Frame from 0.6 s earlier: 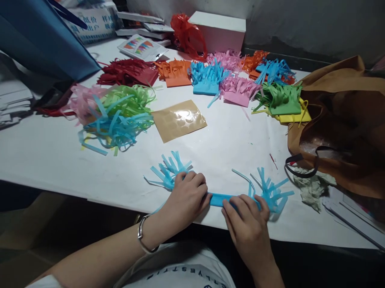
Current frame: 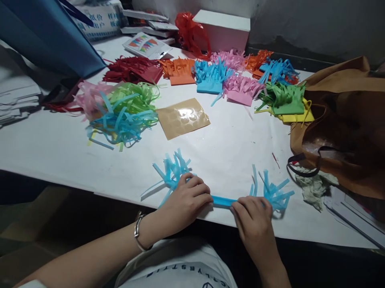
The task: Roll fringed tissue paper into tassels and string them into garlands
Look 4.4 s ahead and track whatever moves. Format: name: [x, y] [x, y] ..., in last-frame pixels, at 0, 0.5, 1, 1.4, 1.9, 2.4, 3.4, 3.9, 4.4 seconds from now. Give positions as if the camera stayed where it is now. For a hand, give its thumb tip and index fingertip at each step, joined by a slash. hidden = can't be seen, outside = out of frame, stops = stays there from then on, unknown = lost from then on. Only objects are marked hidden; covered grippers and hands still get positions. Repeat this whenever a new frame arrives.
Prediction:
light blue fringed tissue sheet: [222, 202] [217, 200] [217, 203] [223, 206] [224, 205] [222, 227] [266, 283] [298, 234] [292, 211]
left hand: [211, 198]/[211, 202] [210, 192]/[210, 197] [212, 199]/[210, 203] [210, 199]/[210, 203] [211, 199]/[217, 203] [213, 228]/[216, 232] [281, 260]/[283, 262] [335, 185]/[328, 192] [319, 141]/[316, 136]
right hand: [235, 207]/[230, 207] [228, 205]/[223, 202] [227, 205]/[222, 209] [240, 214]/[235, 214] [236, 213]/[227, 207] [233, 231]/[227, 231] [283, 259]/[284, 262] [307, 218]/[285, 219] [302, 197]/[282, 198]

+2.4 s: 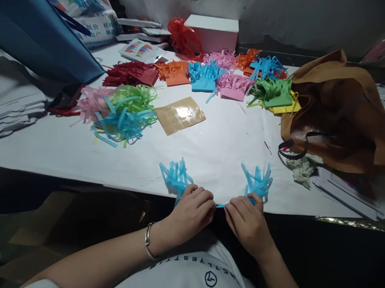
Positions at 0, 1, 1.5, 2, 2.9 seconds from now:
light blue fringed tissue sheet: [220, 206] [239, 226] [271, 205] [269, 192] [247, 209]
left hand: [212, 207]/[215, 211] [266, 218]/[269, 220] [313, 158]/[308, 166] [306, 128]/[304, 124] [263, 178]/[254, 168]
right hand: [230, 208]/[225, 209] [270, 221]/[270, 220] [294, 192]/[277, 197] [291, 177]/[274, 180] [262, 186]/[254, 194]

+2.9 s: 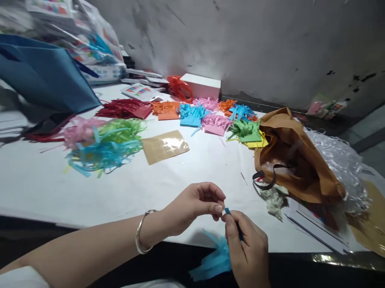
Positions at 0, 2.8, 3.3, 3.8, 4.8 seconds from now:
light blue fringed tissue sheet: [221, 250] [90, 124] [102, 137] stops
folded stack of orange fringed tissue: [167, 110] [167, 110] [165, 110] [159, 96] [193, 195]
left hand: [227, 211]/[223, 201] [45, 92]/[46, 97] [168, 114]/[167, 111] [155, 79]/[157, 84] [189, 172]/[187, 177]

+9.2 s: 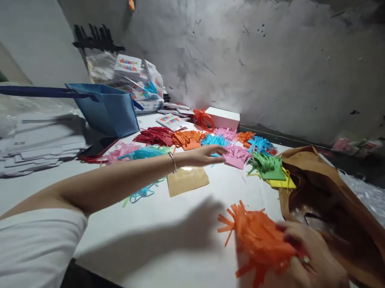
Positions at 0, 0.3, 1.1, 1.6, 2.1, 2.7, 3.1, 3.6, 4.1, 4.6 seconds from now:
orange fringed tissue sheets: [265, 238] [253, 282] outside outside outside outside outside outside outside [227, 267]
left hand: [224, 164]/[227, 156] [271, 252]/[264, 229] [257, 225]/[246, 205] [266, 258]/[239, 267] [246, 256]/[236, 259] outside outside outside outside [169, 230]/[172, 220]
right hand: [287, 248]/[276, 240] [279, 255]/[267, 239] outside/[284, 271] outside outside outside outside outside/[279, 287] outside/[341, 275] outside/[245, 265]

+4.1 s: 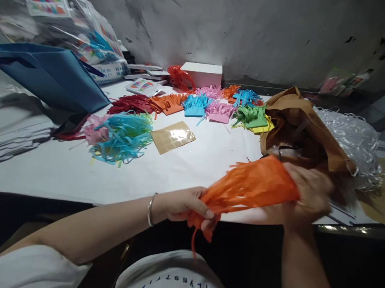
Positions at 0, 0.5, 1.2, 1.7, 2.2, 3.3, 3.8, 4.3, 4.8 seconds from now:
orange fringed tissue sheets: [256, 184] [207, 185] [205, 179] [203, 179] [201, 183] stops
left hand: [212, 219]/[210, 223] [158, 174]/[160, 168] [199, 200]/[207, 196] [196, 199]/[203, 196] [193, 186]/[196, 192] [197, 190]/[197, 193] [198, 179]/[193, 185] [198, 186]/[197, 191] [195, 182]/[192, 187]
right hand: [288, 179]/[283, 169] [237, 202]/[225, 186] unknown

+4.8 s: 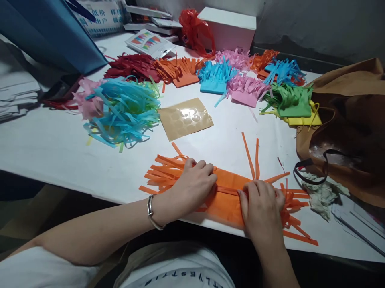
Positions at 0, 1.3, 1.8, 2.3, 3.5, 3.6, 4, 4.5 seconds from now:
orange fringed tissue sheets: [227, 200] [227, 200] [241, 203] [218, 164] stops
single orange fringed tissue sheet: [227, 190] [231, 190] [246, 181] hidden [311, 266] [312, 253] [300, 221] [288, 209]
left hand: [212, 181]/[208, 187] [223, 188]/[218, 194] [229, 210]/[231, 205] [236, 192]/[246, 193] [330, 252]/[320, 251] [340, 234]/[334, 245] [339, 157]/[333, 164] [316, 147]/[311, 145]
right hand: [242, 189]/[242, 191] [241, 192]/[235, 193] [261, 188]/[255, 185] unknown

